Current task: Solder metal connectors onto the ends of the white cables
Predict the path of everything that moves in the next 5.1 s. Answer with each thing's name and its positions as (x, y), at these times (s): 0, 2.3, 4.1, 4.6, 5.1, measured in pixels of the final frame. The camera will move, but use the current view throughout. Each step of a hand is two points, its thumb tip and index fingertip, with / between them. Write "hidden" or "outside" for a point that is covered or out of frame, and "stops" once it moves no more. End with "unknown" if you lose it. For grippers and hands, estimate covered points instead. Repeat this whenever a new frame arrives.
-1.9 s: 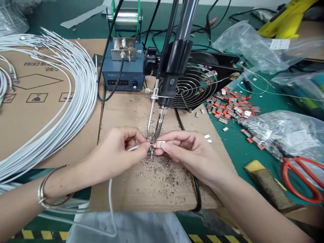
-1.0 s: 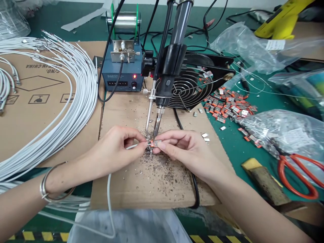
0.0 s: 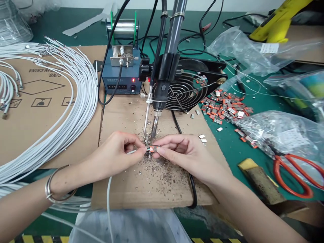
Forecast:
green spool of solder wire: (123, 28) (120, 34) hidden hidden hidden
left hand: (145, 151)/(146, 157) (122, 34)/(123, 29) unknown
right hand: (153, 152)/(152, 148) (125, 65)/(127, 63) (123, 64)/(126, 65) unknown

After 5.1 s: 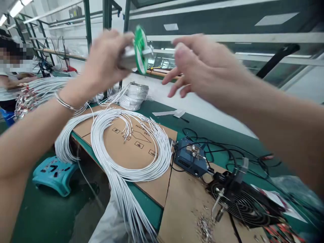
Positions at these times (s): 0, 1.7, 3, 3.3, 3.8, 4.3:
green spool of solder wire: hidden outside (231, 160) (278, 115) (244, 121) (250, 135)
metal spindle rod: hidden outside (275, 158) outside (300, 173) (316, 184)
right hand: (172, 52)/(167, 49) outside/(298, 147) (250, 168)/(247, 156) (309, 123)/(267, 126) (262, 124)/(243, 128) (280, 131)/(257, 134)

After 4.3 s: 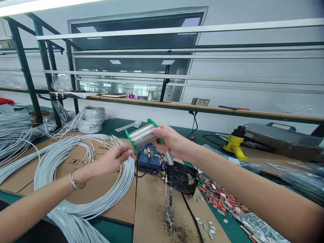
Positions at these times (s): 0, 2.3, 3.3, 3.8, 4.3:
green spool of solder wire: (143, 136) (134, 99) (139, 124) (158, 122) (150, 135)
metal spindle rod: (168, 154) (153, 106) (153, 121) hidden hidden
left hand: (133, 149)/(134, 158) (135, 101)/(130, 100) (132, 121)/(136, 123) (155, 118)/(158, 121) (148, 130)/(148, 131)
right hand: (147, 131)/(149, 134) (140, 92)/(140, 97) (152, 109)/(145, 112) (159, 125)/(157, 119) (152, 133)/(151, 134)

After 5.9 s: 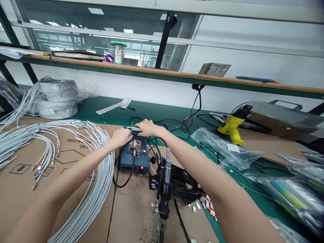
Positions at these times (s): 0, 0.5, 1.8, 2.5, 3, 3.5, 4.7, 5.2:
left hand: (132, 137)/(131, 133) (134, 140)/(134, 137) (137, 135)/(135, 132) (136, 137)/(135, 135) (137, 135)/(138, 131) (138, 139)/(141, 137) (135, 138)/(138, 136) (134, 138)/(136, 136)
right hand: (138, 132)/(136, 128) (138, 131)/(137, 128) (148, 132)/(143, 126) (167, 142)/(164, 137) (152, 157)/(157, 157) (139, 161)/(146, 157) (139, 157)/(148, 159) (139, 157)/(148, 159)

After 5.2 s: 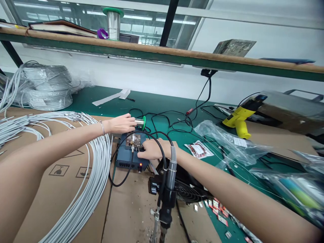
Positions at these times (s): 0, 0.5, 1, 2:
left hand: (132, 132)/(134, 129) (132, 133)/(134, 131) (132, 133)/(134, 131) (139, 141)/(134, 136)

